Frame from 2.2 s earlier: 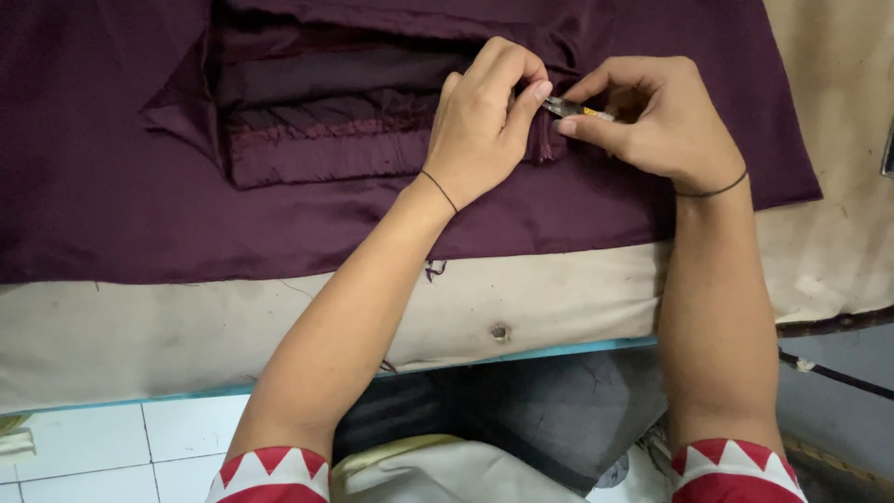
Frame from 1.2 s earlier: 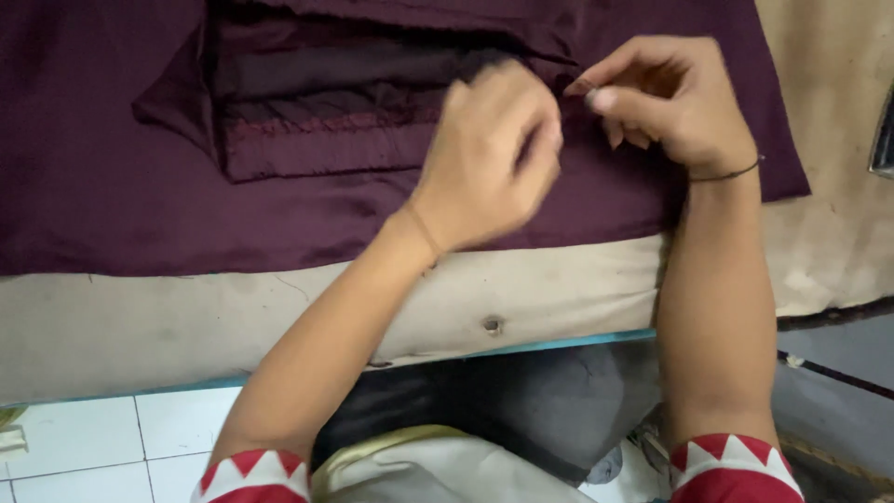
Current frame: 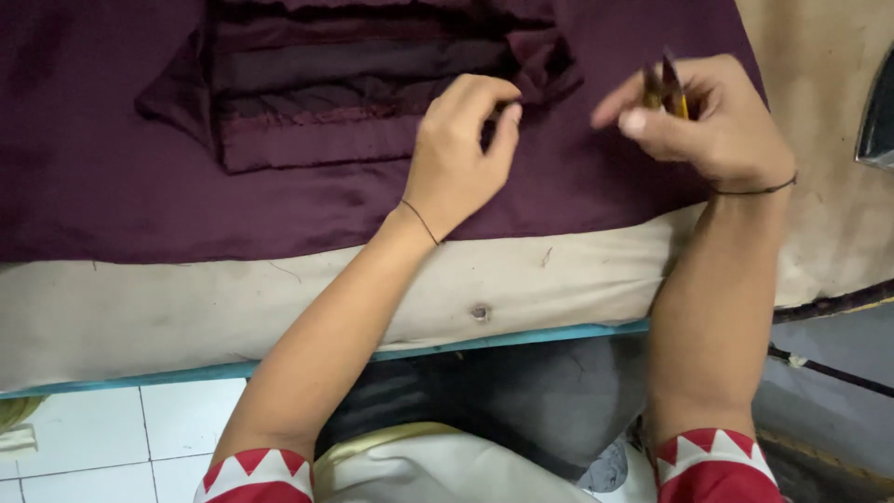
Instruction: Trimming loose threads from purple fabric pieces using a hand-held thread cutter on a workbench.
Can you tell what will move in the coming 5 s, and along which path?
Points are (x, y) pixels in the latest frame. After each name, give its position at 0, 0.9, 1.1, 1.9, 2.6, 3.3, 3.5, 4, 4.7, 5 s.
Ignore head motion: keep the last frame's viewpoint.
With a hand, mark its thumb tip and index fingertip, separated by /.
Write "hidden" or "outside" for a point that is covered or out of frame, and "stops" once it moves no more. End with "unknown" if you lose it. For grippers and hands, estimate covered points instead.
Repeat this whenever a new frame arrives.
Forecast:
yellow-handled thread snips: (666, 89) (547, 16) (549, 49) (511, 88) (512, 91) (511, 58) (516, 64) (576, 97) (561, 128) (561, 108)
purple satin garment with elastic waistband: (377, 123) (358, 112) (354, 112) (340, 113) (325, 117) (325, 129) (332, 123) (305, 123) (316, 102) (331, 95)
left hand: (510, 108)/(517, 102) (450, 103)/(463, 85) (447, 86)/(447, 92) (452, 64)/(455, 69) (454, 75)/(468, 75) (236, 99)/(150, 86) (181, 91)/(154, 63) (153, 127)/(112, 111) (135, 156)/(89, 116) (110, 159)/(90, 125)
right hand: (614, 119)/(600, 120) (511, 35)/(513, 8) (538, 14)/(508, 15) (487, 102)/(515, 90) (489, 100)/(515, 92) (426, 119)/(511, 52) (487, 86)/(519, 41) (492, 114)/(585, 67) (489, 144)/(569, 80) (536, 105)/(558, 108)

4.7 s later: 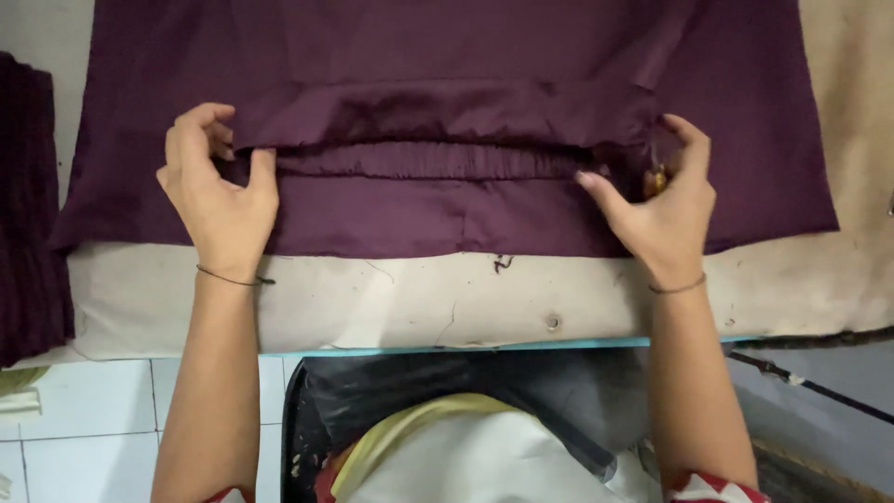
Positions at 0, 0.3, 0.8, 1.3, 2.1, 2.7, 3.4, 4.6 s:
yellow-handled thread snips: (654, 168) (644, 145) (678, 178) (681, 220) (699, 44) (765, 24) (660, 106) (627, 108)
purple satin garment with elastic waistband: (447, 126) (452, 117) (449, 106) (440, 104) (446, 75) (451, 73) (455, 84) (465, 101)
left hand: (263, 155)/(235, 118) (235, 155)/(229, 124) (255, 188)/(252, 133) (257, 221)/(263, 166) (268, 36)/(259, 52) (267, 17)/outside (424, 97)/(443, 55) (552, 117)/(556, 112)
right hand: (584, 174)/(665, 126) (620, 139)/(642, 144) (664, 180)/(694, 150) (655, 220)/(673, 173) (653, 48)/(696, 73) (737, 14)/(739, 5) (624, 124)/(624, 91) (615, 106)/(609, 81)

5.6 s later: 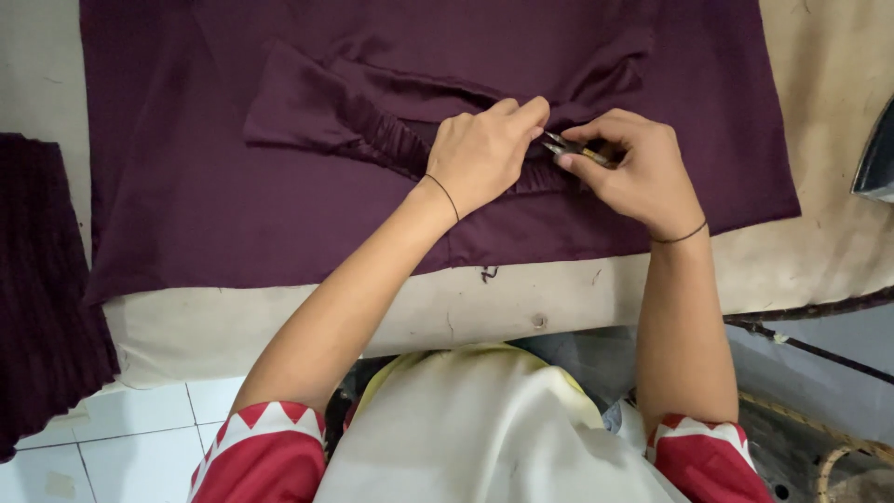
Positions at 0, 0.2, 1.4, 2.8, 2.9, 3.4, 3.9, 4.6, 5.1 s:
yellow-handled thread snips: (577, 149) (573, 149) (613, 199) (440, 179) (437, 178) (421, 166) (405, 166) (329, 142) (313, 136)
purple satin garment with elastic waistband: (436, 137) (434, 137) (432, 153) (422, 132) (422, 133) (414, 135) (414, 137) (397, 148) (394, 148)
left hand: (530, 128)/(546, 114) (533, 126)/(550, 112) (388, 295)/(381, 299) (303, 133)/(308, 110) (308, 130)/(310, 112) (281, 119)/(282, 123) (298, 126)/(296, 125) (257, 109)/(259, 116) (250, 104)/(252, 112)
right hand: (565, 161)/(567, 133) (564, 158)/(564, 136) (585, 191)/(583, 171) (425, 184)/(420, 156) (419, 179)/(416, 155) (415, 172)/(415, 129) (396, 170)/(400, 148) (315, 148)/(328, 136) (299, 141)/(313, 133)

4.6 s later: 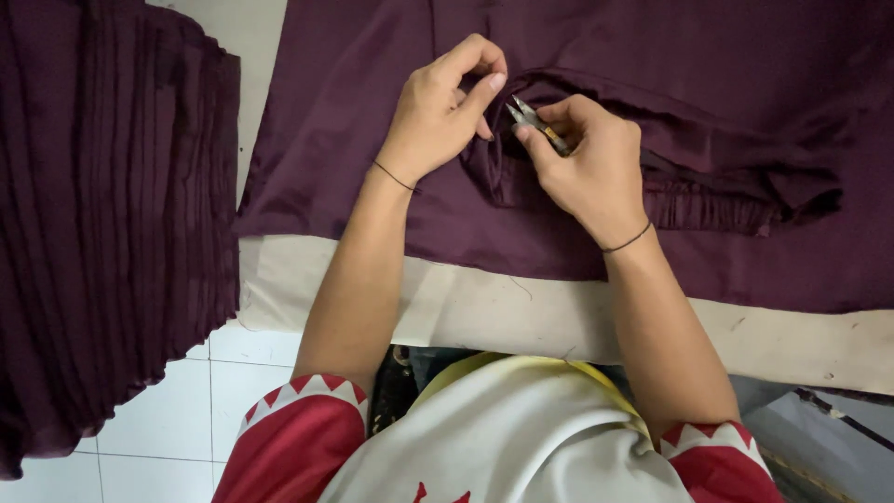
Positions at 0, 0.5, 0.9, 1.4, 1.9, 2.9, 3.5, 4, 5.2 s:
yellow-handled thread snips: (539, 127) (529, 117) (522, 109) (864, 296) (893, 257) (819, 277) (838, 265) outside (865, 224)
purple satin garment with elastic waistband: (580, 147) (574, 146) (577, 146) (609, 155) (609, 155) (623, 155) (619, 151) (607, 135) (656, 140)
left hand: (499, 77)/(497, 85) (500, 71)/(497, 80) (500, 71)/(499, 82) (381, 262)/(367, 277) (461, 208)/(435, 198) (452, 228)/(443, 184) (455, 183)/(461, 177) outside (703, 229)/(708, 203)
right hand: (523, 129)/(539, 120) (512, 118)/(528, 114) (519, 113)/(526, 117) outside (849, 238)/(849, 250) (806, 275)/(842, 235) (830, 262)/(805, 234) (850, 99)/(872, 133) (832, 225)/(823, 202)

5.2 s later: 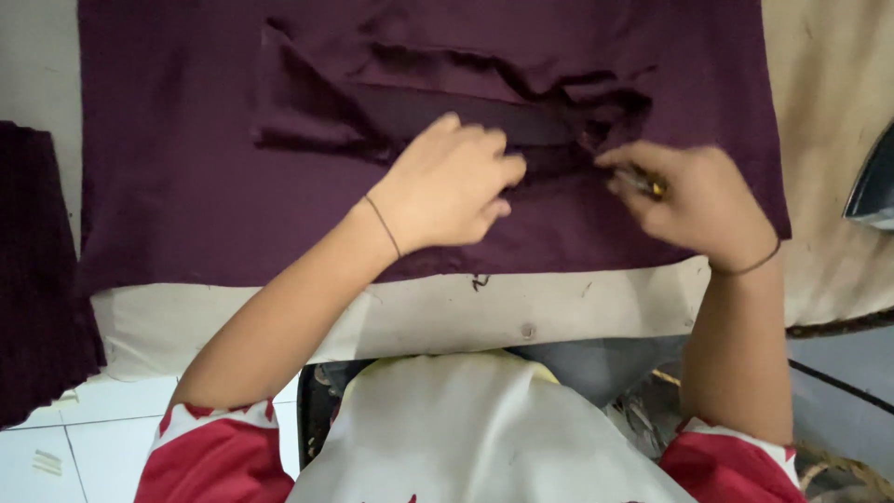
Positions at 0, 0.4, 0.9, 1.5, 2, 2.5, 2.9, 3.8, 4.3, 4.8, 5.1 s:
yellow-handled thread snips: (640, 179) (638, 212) (687, 197) (663, 177) (642, 220) (645, 210) (739, 98) (794, 219) (858, 200) (782, 254) (656, 286)
purple satin garment with elastic waistband: (430, 137) (429, 154) (414, 163) (422, 159) (419, 165) (428, 164) (418, 146) (416, 157) (448, 180) (423, 201) (396, 209)
left hand: (506, 210)/(504, 185) (511, 202)/(494, 203) (280, 222)/(281, 207) (249, 186)/(235, 148) (271, 251)/(262, 206) (258, 228)/(270, 217) (225, 81)/(225, 92) (146, 255)/(104, 241) (144, 289)/(126, 291) (139, 356)/(100, 339) (107, 352)/(75, 346)
right hand: (616, 184)/(602, 165) (614, 215)/(601, 191) (657, 184)/(653, 199) (631, 179)/(648, 157) (622, 231)/(637, 173) (648, 212)/(621, 183) (689, 125)/(690, 102) (753, 212)/(765, 229) (805, 197)/(828, 209) (739, 230)/(760, 221) (625, 281)/(632, 253)

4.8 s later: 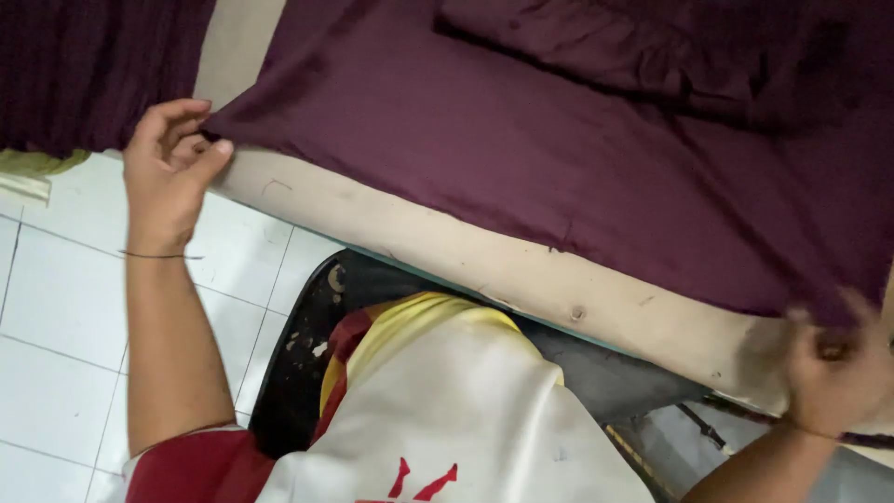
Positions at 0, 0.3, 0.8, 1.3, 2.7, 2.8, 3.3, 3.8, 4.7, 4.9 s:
yellow-handled thread snips: (834, 344) (719, 319) (789, 302) (800, 219) (667, 223) (663, 221) (612, 184) (573, 113) (712, 202) (705, 215)
purple satin garment with elastic waistband: (580, 129) (562, 119) (554, 110) (558, 101) (586, 123) (587, 120) (583, 112) (579, 101) (596, 109) (601, 117)
left hand: (229, 142)/(205, 104) (201, 122)/(183, 94) (185, 104)/(188, 85) (235, 63)/(228, 49) (547, 116)/(552, 109) (546, 107)/(549, 101) (550, 67)/(546, 64) (554, 60)/(555, 58) (547, 107)/(553, 79) (545, 89)/(552, 82)
right hand: (802, 308)/(825, 308) (689, 303)/(708, 281) (764, 273)/(771, 284) (777, 203)/(781, 218) (658, 215)/(677, 193) (655, 215)/(673, 193) (596, 179)/(621, 167) (555, 111)/(572, 102) (706, 199)/(725, 198) (696, 207)/(718, 203)

